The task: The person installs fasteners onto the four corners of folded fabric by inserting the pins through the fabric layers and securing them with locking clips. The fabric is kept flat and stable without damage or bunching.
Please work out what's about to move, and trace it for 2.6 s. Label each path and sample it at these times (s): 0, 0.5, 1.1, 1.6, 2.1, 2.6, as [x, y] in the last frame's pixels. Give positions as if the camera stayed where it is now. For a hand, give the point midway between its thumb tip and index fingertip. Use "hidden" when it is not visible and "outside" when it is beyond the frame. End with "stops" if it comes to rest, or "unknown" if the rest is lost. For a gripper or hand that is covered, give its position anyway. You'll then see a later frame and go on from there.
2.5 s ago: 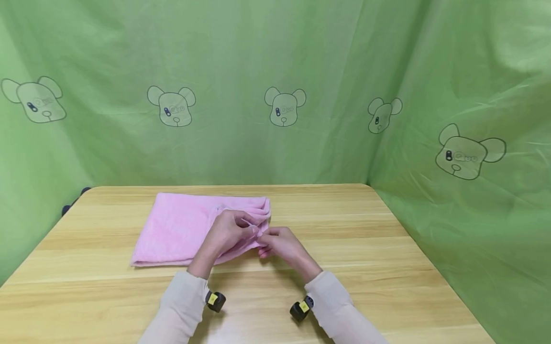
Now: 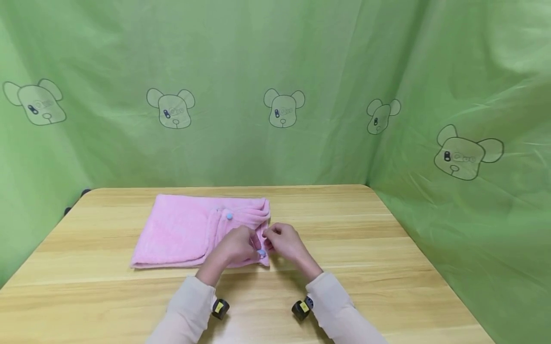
round blue-gray fastener: [229, 216] [228, 215] [232, 219] [255, 234] [263, 238] [264, 249]
left hand: [271, 254] [239, 205] [236, 218] [263, 235] [273, 235] [275, 246]

